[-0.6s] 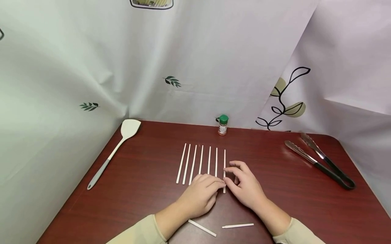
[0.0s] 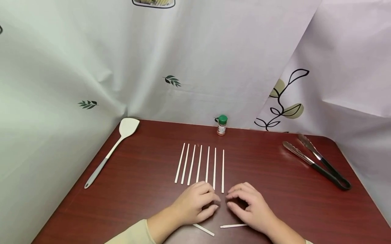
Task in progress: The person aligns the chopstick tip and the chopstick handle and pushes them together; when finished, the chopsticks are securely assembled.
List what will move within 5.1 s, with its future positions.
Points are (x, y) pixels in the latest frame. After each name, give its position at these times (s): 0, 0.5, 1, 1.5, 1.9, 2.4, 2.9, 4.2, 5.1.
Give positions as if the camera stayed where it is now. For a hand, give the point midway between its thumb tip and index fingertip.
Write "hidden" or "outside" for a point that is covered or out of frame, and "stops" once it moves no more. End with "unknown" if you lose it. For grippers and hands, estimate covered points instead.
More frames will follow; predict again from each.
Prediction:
white chopstick handle piece: (201, 228) (201, 228) (203, 220) (205, 213) (208, 211) (212, 213) (212, 215) (209, 217) (224, 216)
white chopstick tip piece: (236, 226) (236, 226) (235, 225) (238, 219) (238, 221) (238, 219) (237, 218) (238, 217) (242, 193)
left hand: (216, 207) (212, 233) (210, 230) (211, 220) (213, 214) (215, 219) (216, 221) (215, 224) (221, 229)
right hand: (226, 205) (224, 235) (224, 233) (224, 225) (225, 227) (224, 223) (225, 222) (226, 225) (242, 193)

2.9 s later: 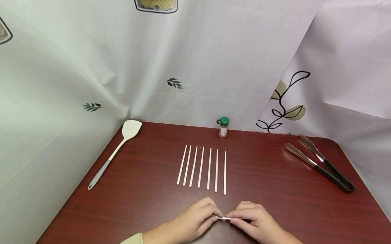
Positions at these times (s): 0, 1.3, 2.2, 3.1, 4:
white chopstick handle piece: (214, 216) (211, 219) (226, 217) (239, 214) (237, 203)
white chopstick tip piece: (239, 220) (241, 219) (245, 194) (241, 185) (236, 179)
left hand: (218, 222) (217, 226) (223, 231) (238, 225) (236, 212)
right hand: (227, 224) (228, 226) (245, 195) (238, 178) (232, 172)

